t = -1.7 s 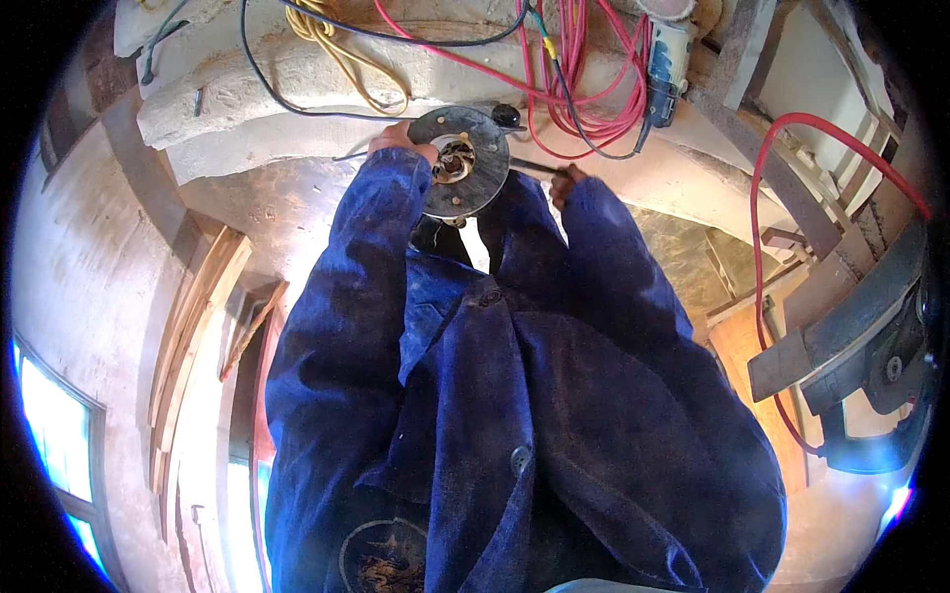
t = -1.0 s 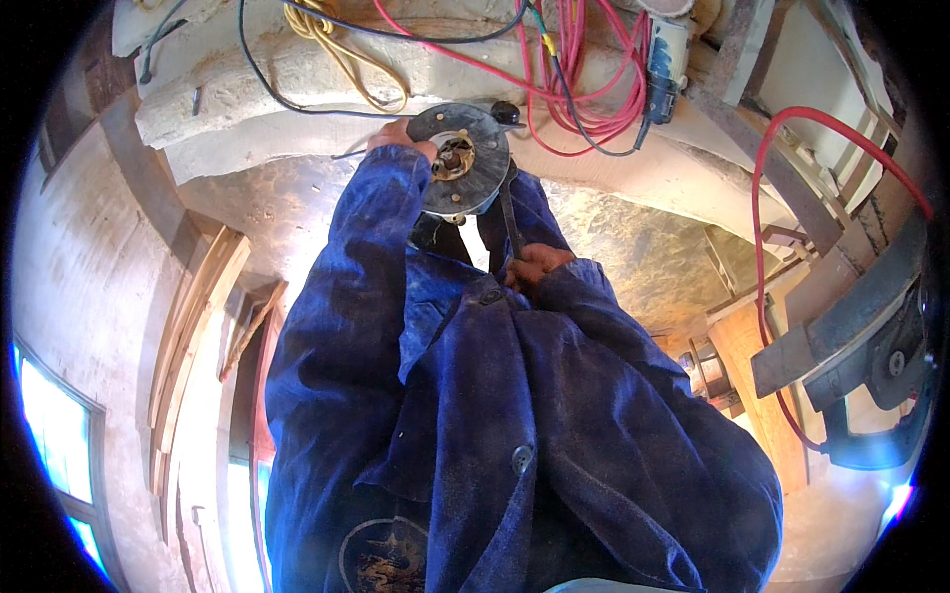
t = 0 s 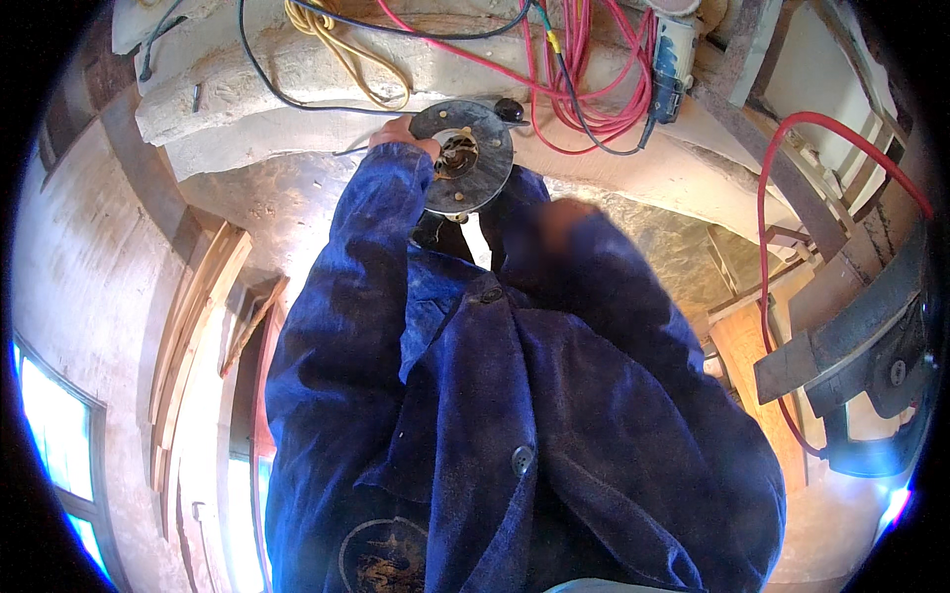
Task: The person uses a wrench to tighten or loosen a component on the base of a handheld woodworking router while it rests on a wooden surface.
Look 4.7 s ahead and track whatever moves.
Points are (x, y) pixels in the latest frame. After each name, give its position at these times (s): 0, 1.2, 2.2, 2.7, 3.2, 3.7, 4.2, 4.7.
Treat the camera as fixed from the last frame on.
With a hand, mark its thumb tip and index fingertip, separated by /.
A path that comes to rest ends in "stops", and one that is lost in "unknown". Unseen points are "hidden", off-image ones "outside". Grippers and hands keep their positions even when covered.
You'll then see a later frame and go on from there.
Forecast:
flat dark metal wrench: (520, 211) (516, 233) (528, 202) (526, 133) (520, 217) (497, 236) (492, 233) (527, 203)
right hand: (538, 200)/(540, 217) (536, 261)/(532, 270) (543, 200)/(539, 212) (544, 116)/(540, 130) (545, 242)/(533, 245) (512, 261)/(506, 274) (501, 256)/(496, 264) (535, 210)/(536, 215)

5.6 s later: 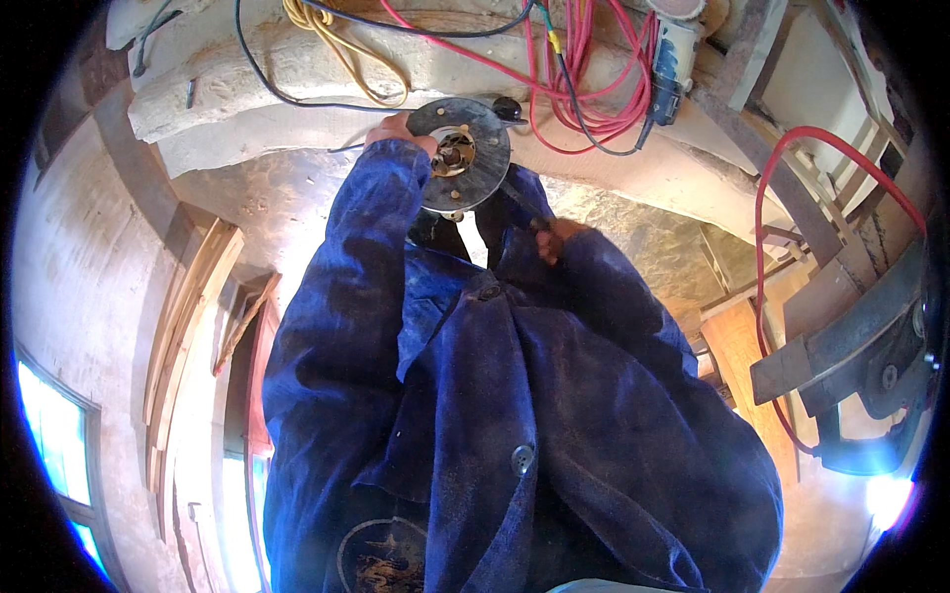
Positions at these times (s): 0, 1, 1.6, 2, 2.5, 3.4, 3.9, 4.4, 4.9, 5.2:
flat dark metal wrench: (524, 206) (522, 193) (535, 144) (513, 216) (494, 234) (524, 139) (528, 177) (500, 234) (494, 229) (492, 229)
right hand: (541, 219)/(536, 232) (539, 199)/(540, 211) (560, 130)/(552, 143) (532, 238)/(528, 247) (513, 264)/(510, 276) (539, 126)/(540, 142) (556, 157)/(542, 176) (522, 256)/(522, 267) (508, 253)/(508, 266) (508, 252)/(504, 264)

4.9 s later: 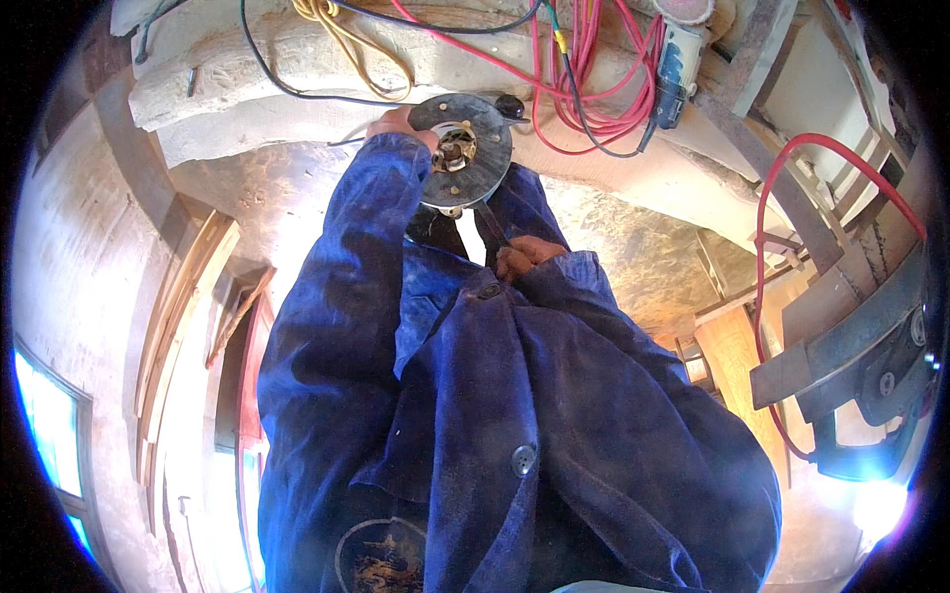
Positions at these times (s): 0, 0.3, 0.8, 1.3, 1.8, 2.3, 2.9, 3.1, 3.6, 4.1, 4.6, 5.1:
flat dark metal wrench: (493, 227) (490, 227) (533, 158) (533, 152) (514, 217) (505, 227) (482, 228) (504, 220) (530, 150) (519, 212) (516, 213) (529, 182)
right hand: (506, 252)/(505, 264) (506, 251)/(501, 262) (548, 149)/(551, 163) (564, 147)/(553, 154) (535, 243)/(525, 252) (527, 255)/(521, 266) (493, 258)/(494, 262) (520, 242)/(514, 249) (549, 134)/(541, 147) (552, 219)/(543, 225) (547, 228)/(532, 230) (559, 183)/(547, 192)

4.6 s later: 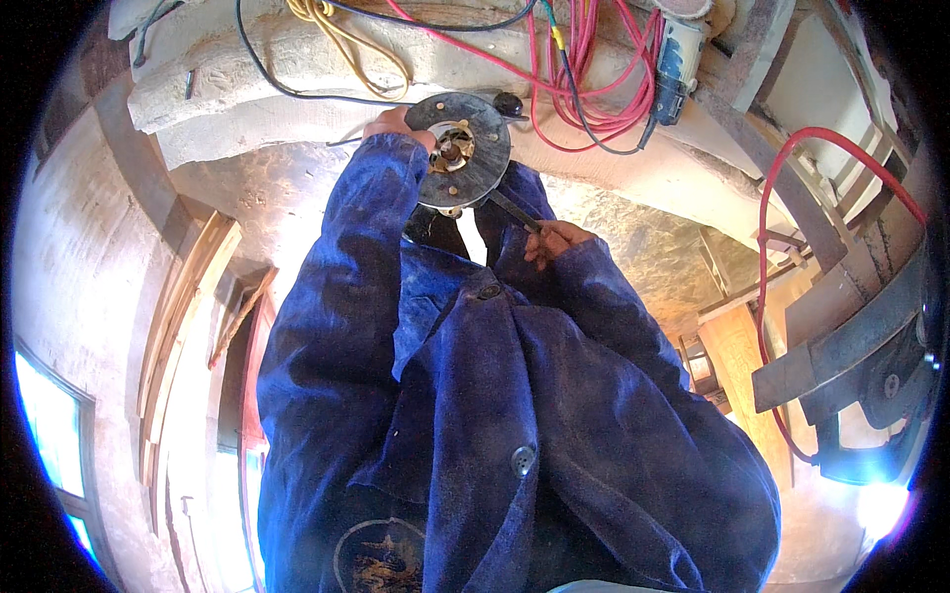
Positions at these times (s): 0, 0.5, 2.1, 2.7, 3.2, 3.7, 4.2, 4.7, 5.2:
flat dark metal wrench: (515, 212) (526, 180) (483, 230) (534, 169) (520, 144) (501, 212) (489, 220) (491, 222) (520, 198)
right hand: (546, 227)/(532, 229) (557, 181)/(546, 190) (496, 261)/(500, 257) (546, 177)/(546, 189) (550, 128)/(540, 138) (526, 214)/(511, 229) (506, 233)/(494, 246) (509, 241)/(497, 245) (547, 180)/(535, 205)

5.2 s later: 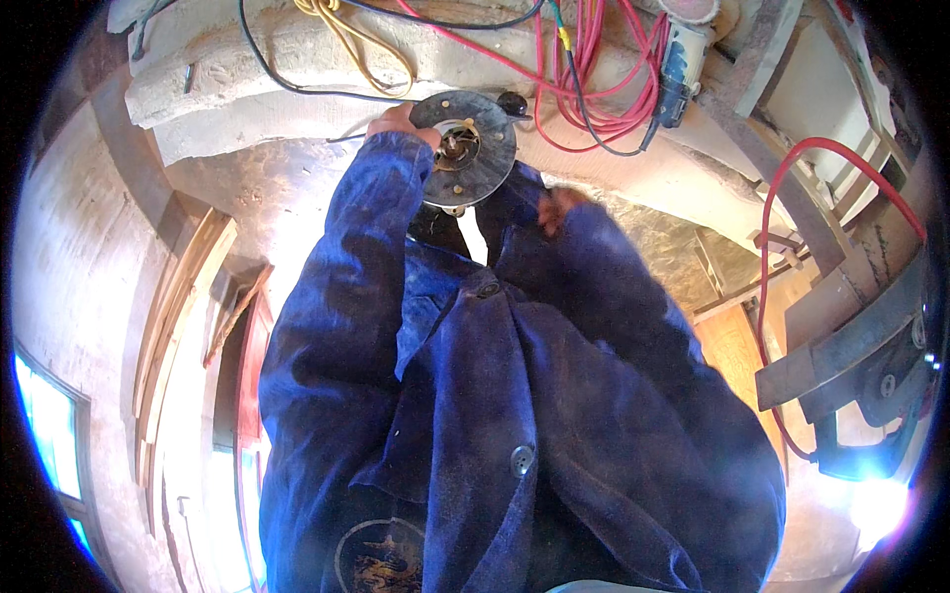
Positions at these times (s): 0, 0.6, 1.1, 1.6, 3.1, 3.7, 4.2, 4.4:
handheld router with round base: (463, 148) (458, 149) (459, 147) (462, 147) (481, 194) (484, 197) (480, 194) (496, 193)
flat dark metal wrench: (525, 197) (527, 136) (534, 197) (597, 151) stops
left hand: (427, 134)/(413, 110) (429, 137)/(416, 114) (423, 133)/(412, 110) (426, 131)/(413, 107) (458, 184)/(437, 180) (461, 188)/(439, 175) (462, 190)/(433, 169) (469, 188)/(441, 161)
right hand: (550, 180)/(537, 205) (553, 122)/(544, 131) (563, 210)/(549, 221) (601, 192)/(605, 183) (474, 165)/(446, 159) (475, 170)/(453, 164) (461, 172)/(437, 168) (472, 159)/(455, 147)

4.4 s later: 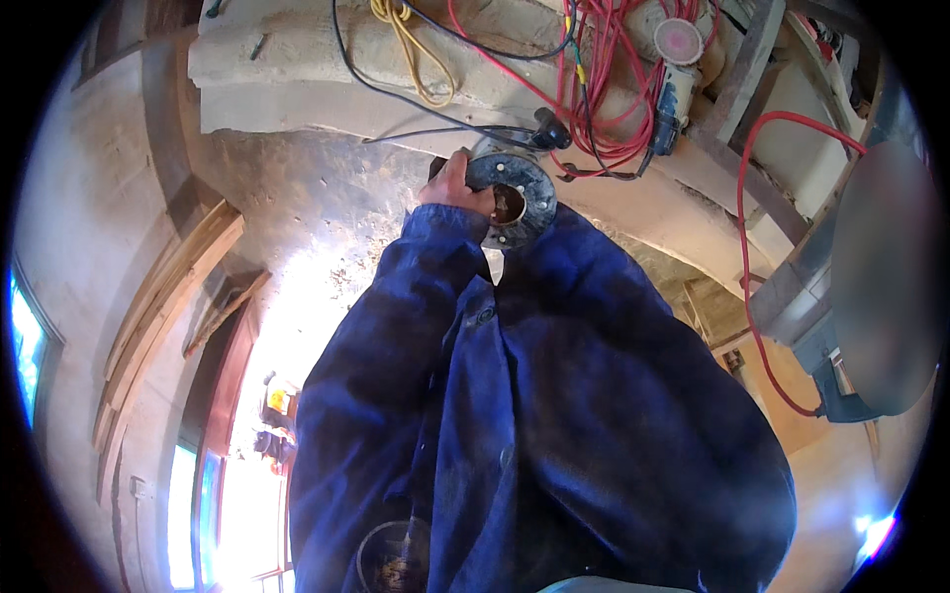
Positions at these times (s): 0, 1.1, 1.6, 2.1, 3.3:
left hand: (485, 186)/(463, 161) (488, 183)/(463, 167) (483, 184)/(462, 167) (491, 187)/(465, 163) (477, 166)/(463, 170)
right hand: (485, 172)/(471, 161) (466, 177)/(458, 169) (472, 180)/(463, 176) (460, 166)/(465, 163) (489, 172)/(471, 171)

